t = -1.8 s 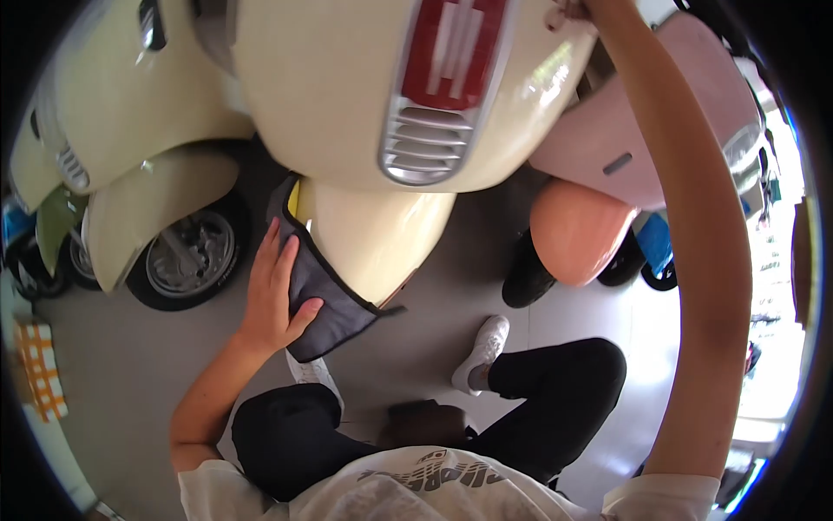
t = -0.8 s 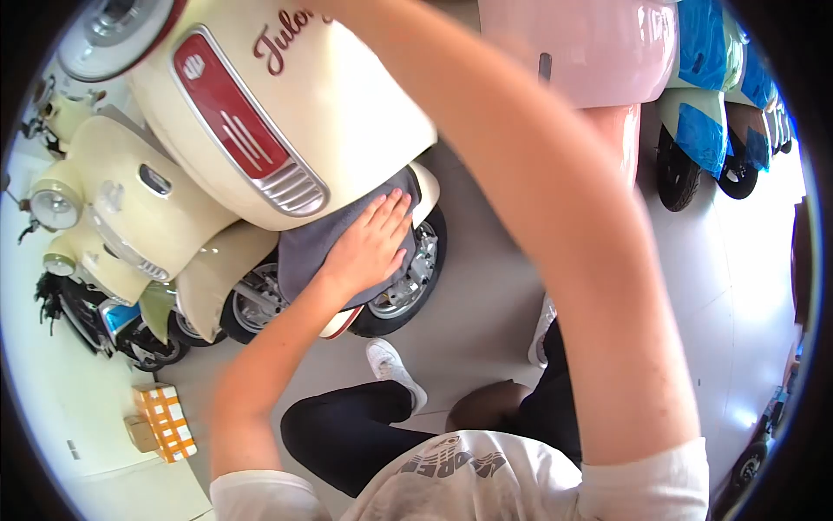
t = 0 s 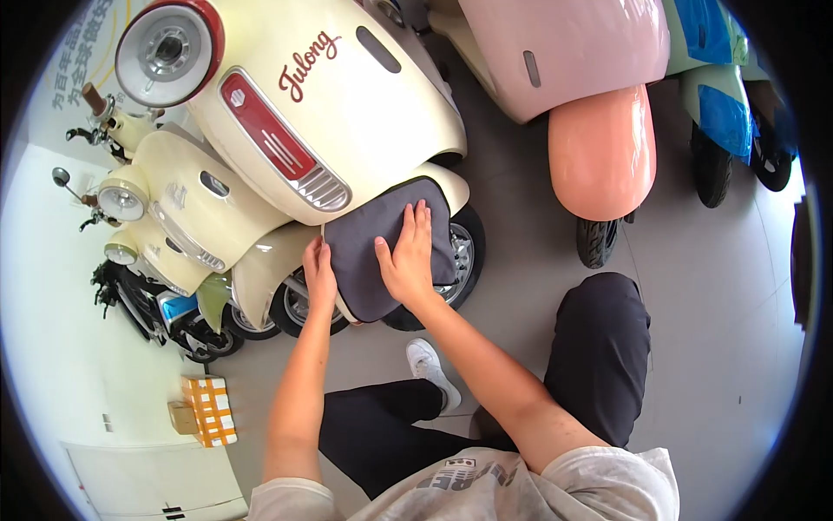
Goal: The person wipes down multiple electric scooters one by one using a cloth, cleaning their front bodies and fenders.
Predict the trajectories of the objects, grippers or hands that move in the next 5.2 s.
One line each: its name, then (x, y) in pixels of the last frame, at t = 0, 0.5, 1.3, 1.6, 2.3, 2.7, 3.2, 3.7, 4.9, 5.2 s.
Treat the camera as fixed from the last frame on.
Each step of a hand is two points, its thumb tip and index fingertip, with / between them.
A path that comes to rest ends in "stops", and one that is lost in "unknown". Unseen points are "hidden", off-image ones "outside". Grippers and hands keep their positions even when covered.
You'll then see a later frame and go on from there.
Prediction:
grey and yellow cleaning cloth: (384, 250) (436, 216) (453, 205) (426, 216) (387, 251) (376, 262) (405, 229) (429, 214) (429, 217) (395, 250)
left hand: (322, 245)/(318, 237) (330, 255)/(322, 241) (327, 254)/(320, 240) (326, 255)/(321, 240) (310, 259)/(316, 249) (300, 257)/(310, 249) (315, 257)/(321, 238) (344, 263)/(321, 242) (440, 335)/(438, 334) (367, 327)/(364, 330)
right hand: (380, 239)/(411, 206) (434, 176)/(441, 167) (448, 168)/(446, 169) (410, 200)/(431, 175) (350, 283)/(338, 255) (347, 302)/(332, 277) (373, 241)/(386, 194) (432, 173)/(431, 173) (424, 184)/(438, 170) (374, 256)/(386, 217)

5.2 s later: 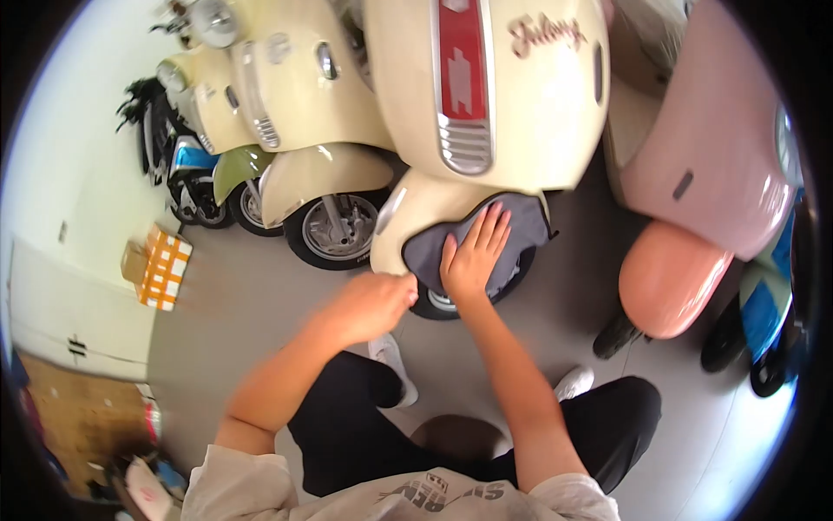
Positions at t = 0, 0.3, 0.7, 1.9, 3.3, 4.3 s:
grey and yellow cleaning cloth: (476, 242) (452, 233) (427, 225) (408, 211) stops
left hand: (417, 302)/(409, 302) (442, 352)/(406, 349) (414, 342)/(389, 340) (370, 310)/(353, 311) (361, 313)/(341, 320) (366, 309)/(363, 305)
right hand: (453, 235)/(489, 208) (409, 241)/(412, 201) (372, 227)/(381, 214) (383, 238)/(377, 215) stops

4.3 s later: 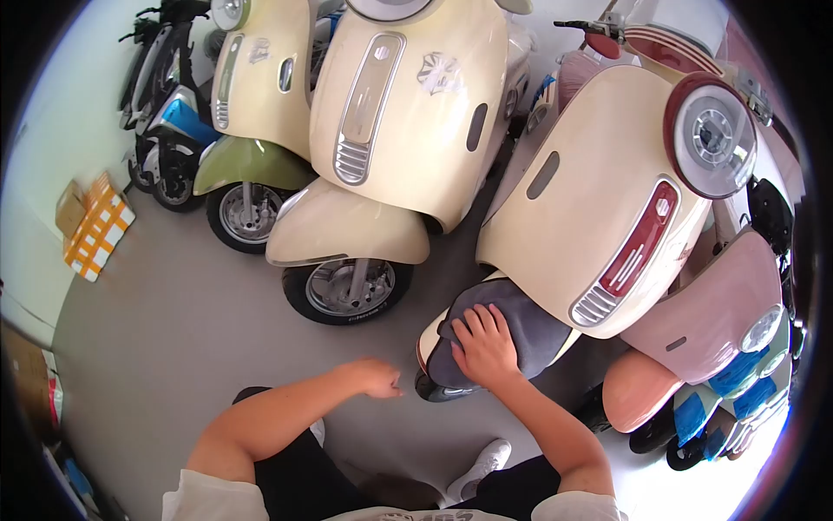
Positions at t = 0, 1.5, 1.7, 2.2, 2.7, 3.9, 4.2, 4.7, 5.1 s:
grey and yellow cleaning cloth: (498, 332) (502, 334) (493, 337) (489, 341) (482, 254) (479, 6) outside outside outside
small dark brown round stool: (401, 491) (329, 452) (302, 431) (292, 425) (296, 409) stops
left hand: (397, 397)/(385, 387) (302, 457)/(318, 438) (274, 435)/(293, 418) (266, 426)/(281, 411) (303, 249)/(311, 233) (294, 154)/(295, 153) (294, 158)/(295, 156) (306, 183)/(304, 165) (310, 239)/(313, 192)
right hand: (455, 346)/(456, 322) (457, 346)/(460, 324) (455, 343)/(459, 323) (451, 330)/(460, 315) (548, 226)/(523, 205) outside outside outside outside

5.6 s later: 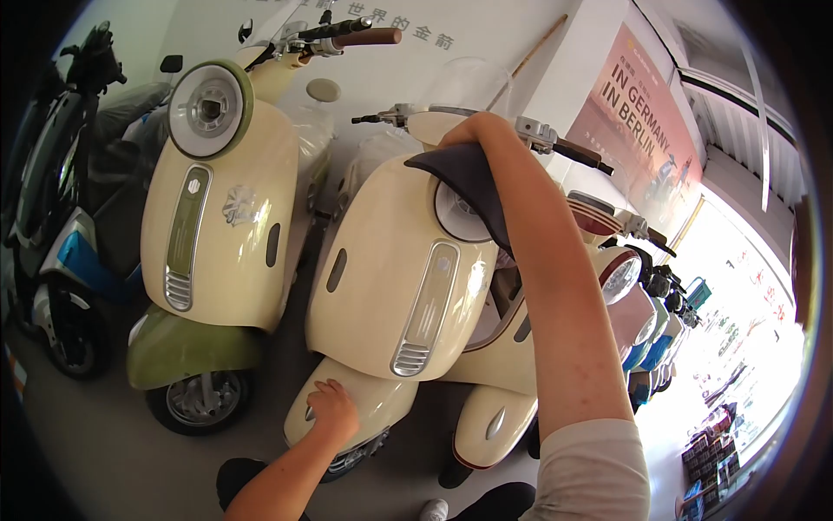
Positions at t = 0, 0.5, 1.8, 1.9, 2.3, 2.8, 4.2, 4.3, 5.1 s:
grey and yellow cleaning cloth: (466, 180) (458, 187) (434, 186) (434, 180) (476, 176) (501, 191) (442, 262) (446, 253) (444, 240)
right hand: (438, 159)/(452, 159) (429, 173)/(438, 156) (436, 156)/(434, 152) (437, 164)/(438, 167) (453, 143)/(459, 158) (507, 125)/(494, 132) (438, 228)/(469, 201) (441, 222)/(461, 191) (412, 223)/(405, 203)

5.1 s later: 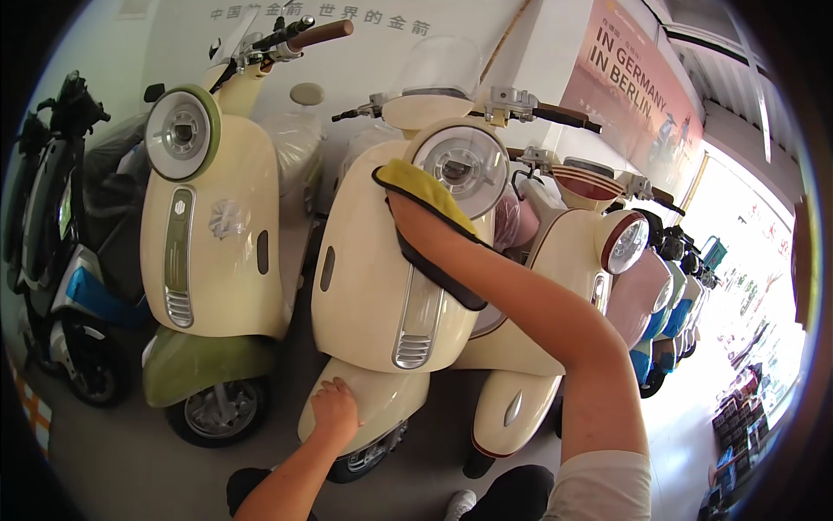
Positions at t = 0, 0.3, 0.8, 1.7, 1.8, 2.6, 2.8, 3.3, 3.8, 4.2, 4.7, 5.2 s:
grey and yellow cleaning cloth: (429, 224) (451, 223) (464, 233) (495, 256) (488, 252) (481, 263) (467, 293) (482, 224) (475, 288) (474, 268) (475, 278) (472, 263)
left hand: (360, 424)/(333, 378) (360, 424)/(333, 380) (360, 425)/(333, 378) (357, 423)/(334, 379) (357, 424)/(334, 379) (358, 424)/(333, 377) (350, 413)/(332, 377) (423, 252)/(400, 210) stops
right hand: (392, 212)/(384, 192) (439, 224)/(408, 206) (444, 228)/(488, 199) (478, 184)/(476, 175) (481, 186)/(480, 178) (470, 216)/(477, 197) (452, 292)/(471, 258) (467, 194)/(484, 174) (464, 271)/(486, 236) (471, 232)/(479, 220) (460, 251)/(467, 235) (465, 226)/(472, 208)

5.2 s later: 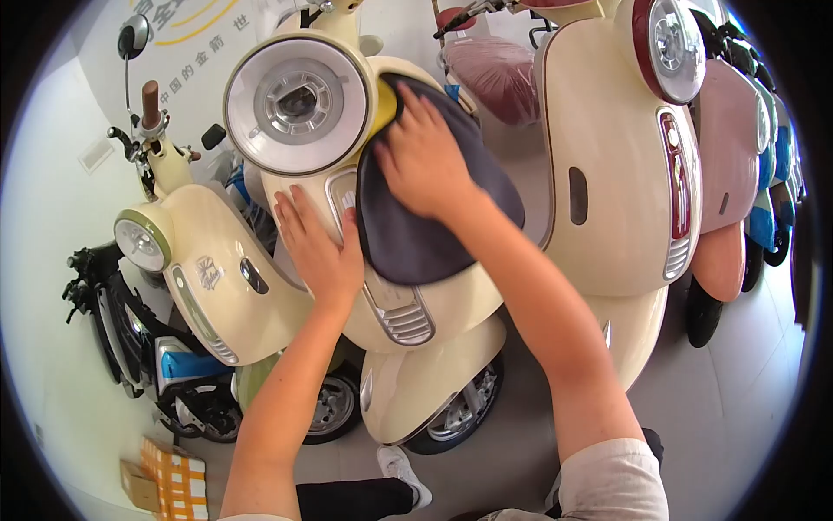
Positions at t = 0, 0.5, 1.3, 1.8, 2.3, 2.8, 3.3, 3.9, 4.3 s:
grey and yellow cleaning cloth: (429, 185) (447, 223) (428, 154) (462, 239) (467, 226) (497, 285) (488, 297) (506, 284) (487, 236)
left hand: (352, 212)/(292, 187) (351, 211)/(295, 187) (348, 211)/(293, 186) (349, 211)/(295, 186) (346, 211)/(296, 186) (334, 210)/(290, 188) (329, 207)/(289, 187) stops
right hand: (380, 147)/(386, 117) (401, 198)/(411, 169) (383, 109)/(390, 86) (455, 215)/(459, 174) (426, 190)/(440, 151) (478, 256)/(494, 224) (493, 273)/(488, 263) (507, 250)/(498, 247) (461, 173)/(485, 161)

